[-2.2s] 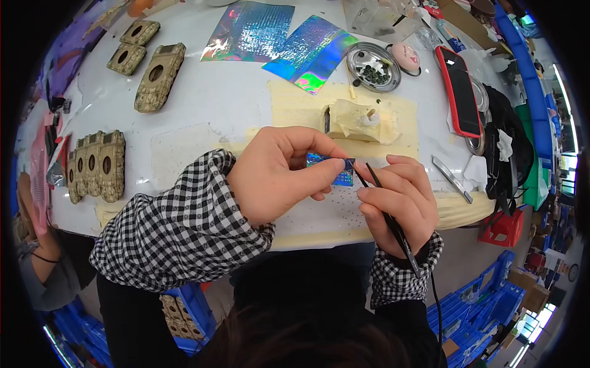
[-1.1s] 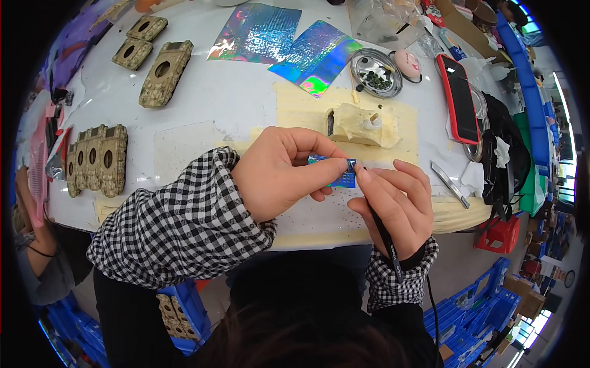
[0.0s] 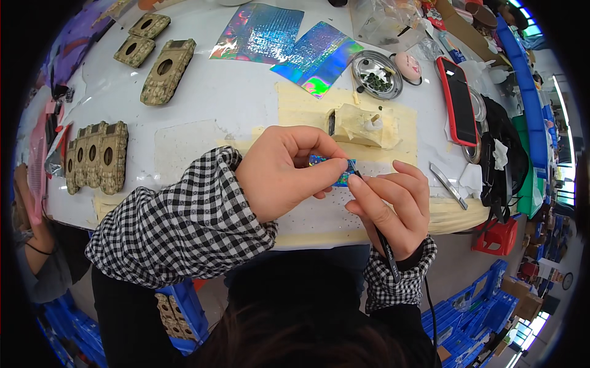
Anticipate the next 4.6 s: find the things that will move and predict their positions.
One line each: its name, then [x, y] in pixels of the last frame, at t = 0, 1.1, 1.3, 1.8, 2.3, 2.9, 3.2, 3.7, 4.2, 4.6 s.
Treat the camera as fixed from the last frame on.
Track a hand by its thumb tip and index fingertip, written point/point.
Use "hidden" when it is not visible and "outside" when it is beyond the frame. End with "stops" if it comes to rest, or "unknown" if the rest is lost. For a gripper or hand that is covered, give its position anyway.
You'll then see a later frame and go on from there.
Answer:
black tweezers: [379, 227] hidden hidden [380, 228] [380, 229] [397, 232] [406, 227] [399, 215] [413, 224] [385, 221]

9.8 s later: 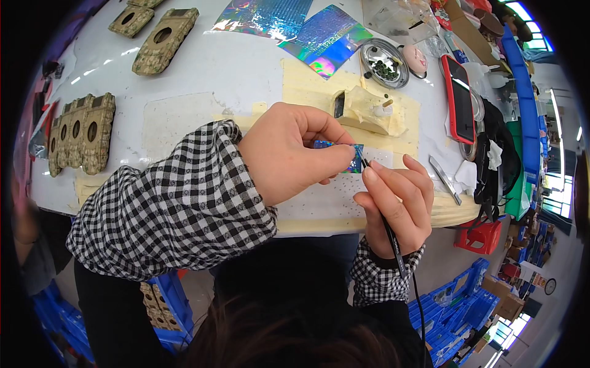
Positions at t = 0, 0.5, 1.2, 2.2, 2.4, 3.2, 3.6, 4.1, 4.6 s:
black tweezers: [385, 216] [385, 217] [403, 220] [419, 220] [394, 220] [387, 211] stops
right hand: [353, 195]/[362, 171] [351, 195]/[361, 173] [374, 199]/[388, 179] [393, 197]/[397, 191] [369, 198]/[374, 190] [362, 189]/[366, 181] [359, 198]/[367, 187] [355, 197]/[374, 166] [351, 201]/[372, 169]

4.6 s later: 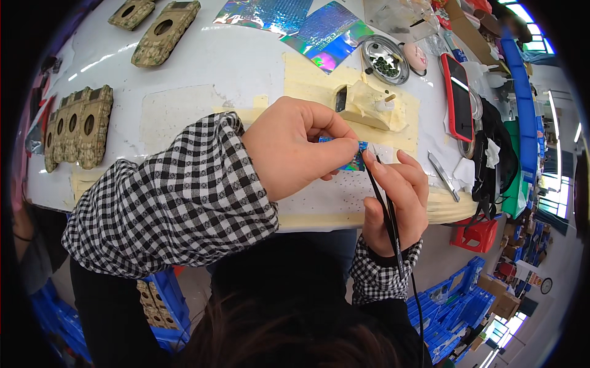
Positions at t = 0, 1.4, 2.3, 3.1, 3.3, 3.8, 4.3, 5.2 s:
black tweezers: [387, 210] [386, 224] [355, 245] [382, 215] [384, 214] [383, 213] [382, 214] [411, 214]
right hand: [352, 196]/[374, 164] [352, 210]/[364, 172] [343, 225]/[341, 214] [359, 197]/[363, 184] [363, 193]/[366, 180] [363, 190]/[365, 176] [357, 196]/[364, 180] [388, 232]/[394, 179]

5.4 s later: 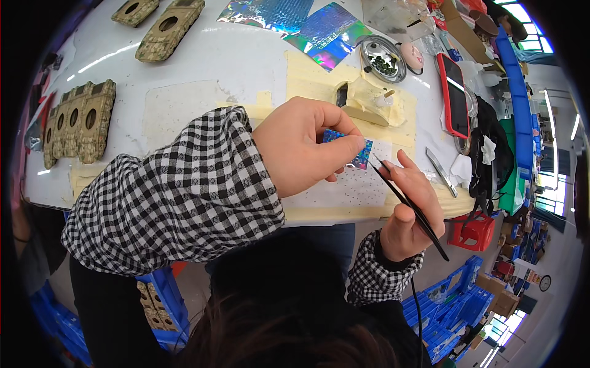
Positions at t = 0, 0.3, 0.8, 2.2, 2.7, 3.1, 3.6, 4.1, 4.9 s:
small blue holographic sticker sheet: [348, 148] [346, 148] [345, 149] [346, 149] [345, 150] [345, 149] [341, 135] [342, 135] [353, 153]
black tweezers: [411, 204] [409, 214] [402, 212] [394, 218] [389, 218] [393, 220] [371, 231] [362, 228] [401, 209]
left hand: [366, 145]/[355, 152] [367, 144]/[354, 153] [366, 143]/[353, 154] [366, 139]/[353, 150] [366, 140]/[354, 151] [364, 139]/[353, 150] [360, 124]/[350, 136] [359, 124]/[351, 135] [362, 152]/[361, 147]
right hand: [388, 219]/[395, 167] [380, 220]/[394, 176] [364, 197]/[384, 171] [360, 198]/[381, 174] [356, 194]/[371, 172] [358, 201]/[375, 180] [343, 210]/[352, 192] [338, 208]/[344, 195] [363, 192]/[385, 165]

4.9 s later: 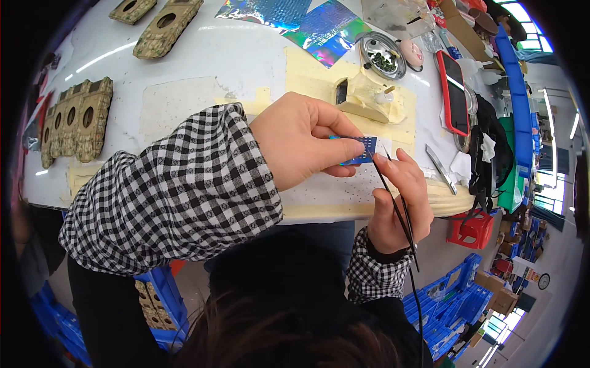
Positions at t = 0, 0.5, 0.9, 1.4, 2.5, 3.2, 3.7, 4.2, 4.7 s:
black tweezers: [401, 206] [403, 205] [397, 206] [397, 207] [398, 208] [399, 208] [413, 199] [394, 218] [391, 217]
left hand: [362, 148]/[361, 144] [366, 156]/[358, 154] [364, 151]/[356, 150] [363, 150]/[353, 148] [368, 151]/[358, 152] [365, 151]/[355, 151] [364, 155]/[355, 154] [359, 146]/[350, 149] [359, 148]/[349, 150]
right hand: [363, 189]/[385, 161] [371, 193]/[385, 164] [369, 182]/[384, 165] [370, 180]/[381, 166] [364, 190]/[381, 167] [366, 190]/[380, 166] [391, 185]/[393, 162] [355, 194]/[371, 168] [351, 193]/[365, 168]

